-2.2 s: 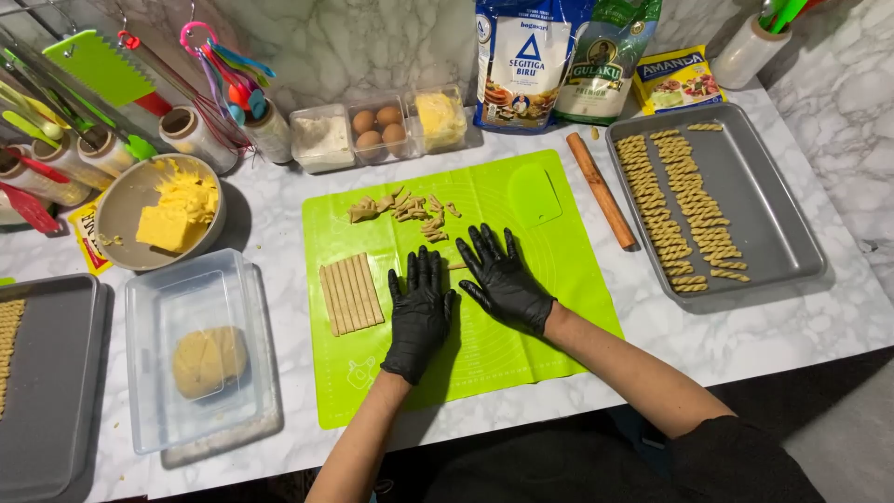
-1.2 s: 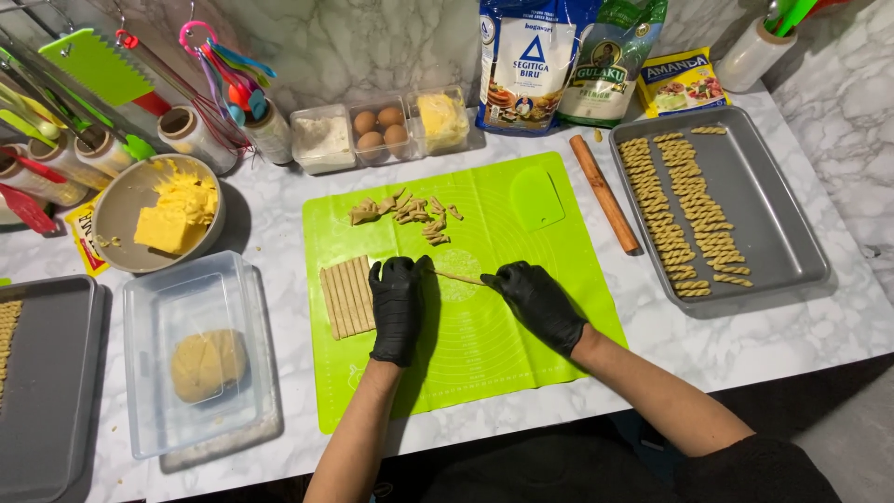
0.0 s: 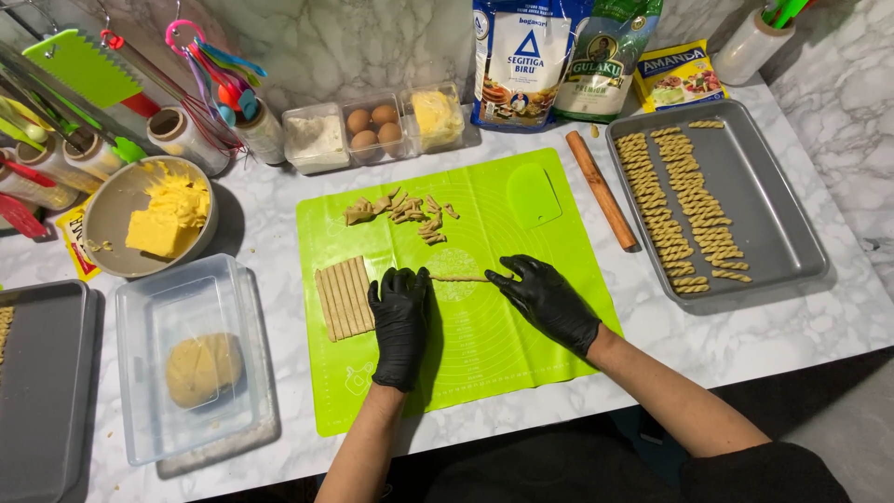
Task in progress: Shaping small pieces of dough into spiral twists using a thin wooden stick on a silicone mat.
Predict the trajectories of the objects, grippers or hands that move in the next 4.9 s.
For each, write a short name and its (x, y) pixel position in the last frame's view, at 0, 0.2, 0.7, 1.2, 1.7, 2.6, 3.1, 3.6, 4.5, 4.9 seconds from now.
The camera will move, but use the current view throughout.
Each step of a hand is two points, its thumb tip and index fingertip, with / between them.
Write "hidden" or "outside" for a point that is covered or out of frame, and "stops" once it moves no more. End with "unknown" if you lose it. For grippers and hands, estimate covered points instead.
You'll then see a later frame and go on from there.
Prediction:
strip of dough: (460, 278) (465, 280) (456, 267) (457, 256) (460, 257) (452, 257) (454, 254) (462, 257) (466, 252) (469, 253)
left hand: (424, 293)/(427, 270) (416, 288)/(419, 273) (441, 255)/(447, 245) (457, 261)/(453, 246) (431, 253)/(436, 250) (447, 268)/(437, 246) (444, 263)/(435, 245) (449, 266)/(456, 255) (445, 266)/(445, 262) (449, 262)/(447, 261)
right hand: (507, 290)/(490, 279) (507, 281)/(505, 270) (474, 251)/(467, 245) (462, 255)/(458, 233) (460, 259)/(461, 225) (468, 249)/(461, 237) (470, 251)/(464, 237) (479, 249)/(476, 238) (481, 243)/(476, 238) (520, 202)/(563, 163)

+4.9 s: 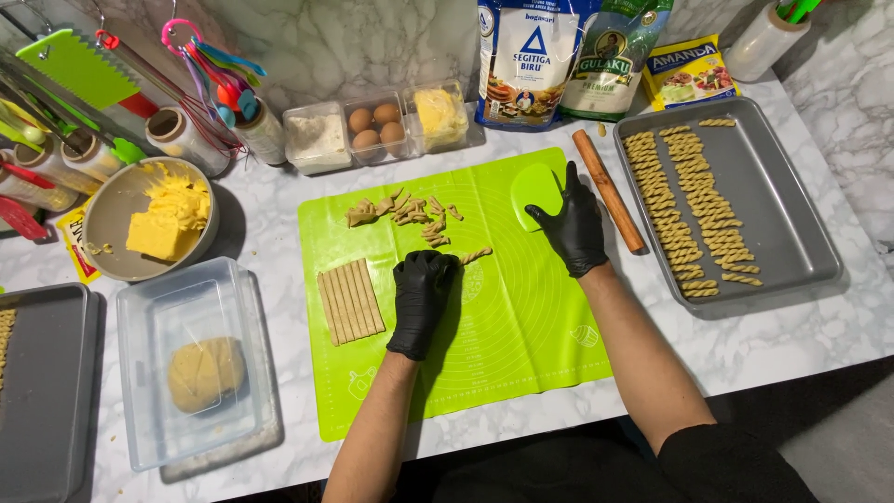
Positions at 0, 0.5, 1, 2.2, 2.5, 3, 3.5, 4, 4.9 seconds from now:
green plastic dough scraper: (535, 194) (475, 245) (470, 235) (542, 195) stops
strip of dough: (475, 256) (464, 258) hidden (479, 252) (554, 219) (715, 131) stops
left hand: (455, 265)/(452, 264) (457, 264)/(448, 268) (452, 270)/(444, 267) (462, 261)/(456, 259) (475, 273)/(475, 256) (476, 274)/(472, 276) (474, 275)/(472, 280) (466, 277)/(471, 272) (367, 259)/(364, 257)
right hand: (528, 204)/(572, 164) (471, 258)/(478, 230) (469, 244)/(479, 222) (488, 251)/(483, 239) (549, 228)/(545, 208) (725, 128)/(730, 118) (747, 135)/(740, 126) (719, 129)/(706, 121) (438, 298)/(428, 293)

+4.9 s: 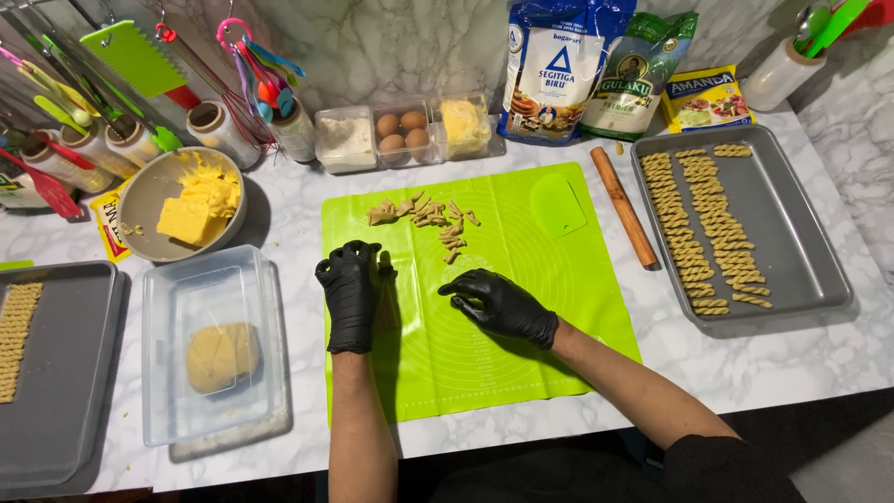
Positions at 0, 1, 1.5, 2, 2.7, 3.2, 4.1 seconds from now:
strip of dough: hidden (483, 271) (475, 271) (486, 294) (488, 296) (483, 293) (482, 302)
left hand: (384, 259)/(380, 257) (455, 277)/(452, 271) (477, 285)/(472, 264) (503, 332)/(479, 292) (497, 327)/(464, 285) (482, 320)/(453, 282) (494, 343)/(466, 300)
right hand: (452, 299)/(443, 294) (498, 275)/(490, 258) (482, 287)/(473, 260) (495, 321)/(485, 286) (498, 319)/(501, 276) (496, 316)/(502, 270) (494, 339)/(493, 292)

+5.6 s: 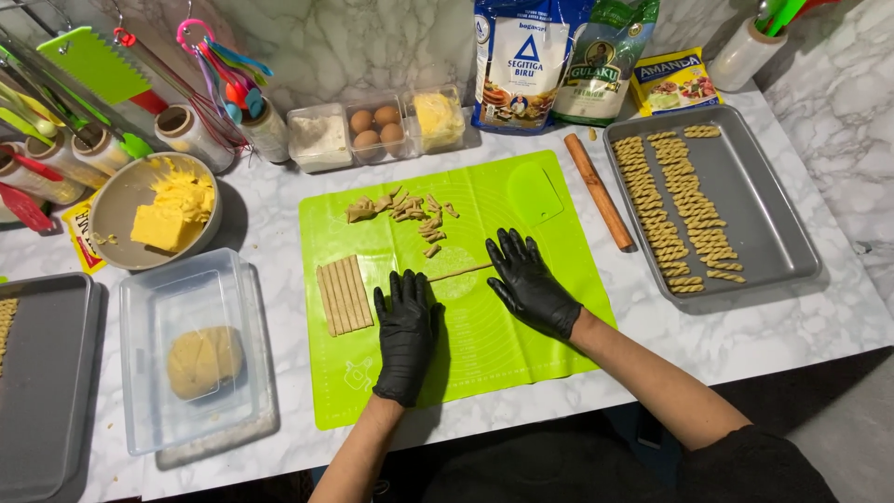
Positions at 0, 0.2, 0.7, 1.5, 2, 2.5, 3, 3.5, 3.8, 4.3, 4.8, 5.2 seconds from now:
strip of dough: (460, 272) (458, 283) (455, 271) (458, 281) (460, 277) (461, 282) (462, 260) (457, 253) stops
left hand: (439, 306)/(422, 274) (419, 292)/(420, 275) (427, 306)/(419, 282) (417, 297)/(416, 269) (420, 299)/(418, 285) (415, 287)/(415, 280) (459, 255)/(459, 244) (426, 253)/(433, 248) (446, 261)/(438, 251) (442, 259)/(435, 246) (440, 262)/(433, 233) (443, 264)/(448, 246)
right hand: (490, 280)/(485, 242) (509, 295)/(494, 281) (500, 285)/(485, 262) (513, 296)/(498, 288) (513, 280)/(500, 271) (507, 271)/(502, 264) (460, 249)/(460, 222) (456, 262)/(454, 228) (464, 248)/(459, 240) (469, 250)/(462, 235) (469, 252)/(465, 236) (477, 244)/(474, 233)

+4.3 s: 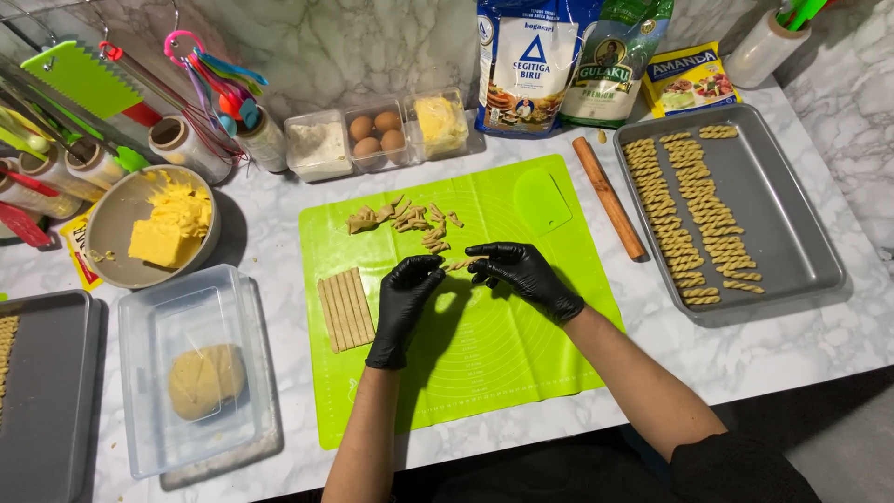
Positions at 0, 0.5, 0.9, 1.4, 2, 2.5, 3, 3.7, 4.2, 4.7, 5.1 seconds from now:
green plastic dough scraper: (541, 201) (541, 201) (541, 201) (541, 201) (524, 198) (467, 261) (523, 206) (536, 206) stops
strip of dough: (460, 264) (457, 265) (463, 266) (467, 266) (473, 264) (462, 268) (472, 267) (474, 266) (474, 269) (726, 147) (720, 144)
left hand: (447, 272)/(438, 258) (444, 276)/(436, 246) (447, 277)/(452, 259) (452, 277)/(450, 271) (456, 276)/(451, 275) (457, 275)/(449, 267) (427, 261)/(424, 256) (460, 271)/(456, 266) (465, 278)/(459, 271) (461, 286)/(468, 276) (349, 280)/(351, 263)
right hand: (474, 264)/(467, 248) (474, 266)/(470, 249) (482, 257)/(479, 245) (482, 258)/(479, 255) (526, 207)/(543, 186) (470, 268)/(474, 244) (528, 207)/(537, 185) (475, 263)/(474, 261) (480, 269)/(476, 254) (705, 159)/(715, 131) (723, 144)/(731, 123)

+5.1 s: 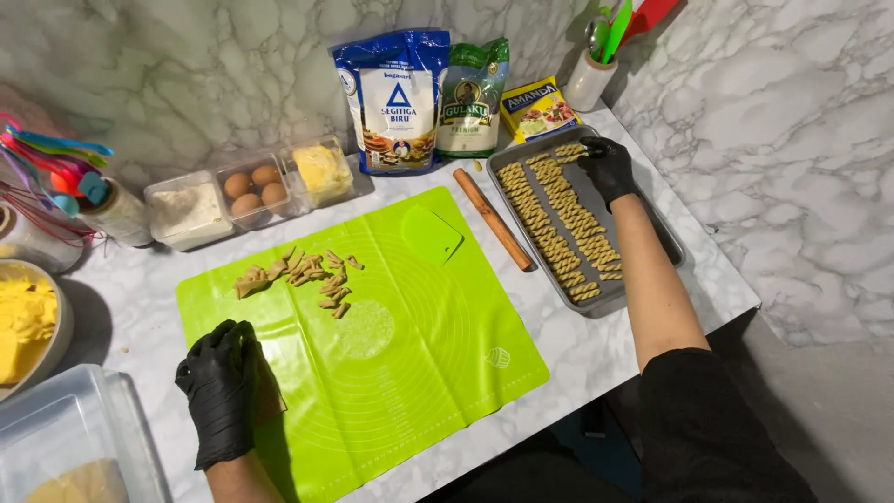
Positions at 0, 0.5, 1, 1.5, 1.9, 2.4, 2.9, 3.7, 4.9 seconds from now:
strip of dough: (275, 391) (275, 391) (257, 384) (348, 364) (383, 341) (367, 334) (360, 333) (364, 343) (353, 339)
left hand: (247, 345)/(247, 327) (252, 338)/(250, 330) (254, 340)/(250, 334) (340, 338)/(350, 330) (336, 303)/(342, 294) (353, 340)/(357, 333) (353, 336)/(343, 319) (398, 365)/(364, 333) (383, 348)/(351, 316)
right hand: (576, 158)/(578, 140) (568, 156)/(571, 155) (551, 162)/(544, 152) (350, 376)/(336, 335) (400, 338)/(392, 330) (390, 325)/(376, 316) (384, 324)/(377, 308) (389, 365)/(372, 330) (374, 354)/(355, 310)

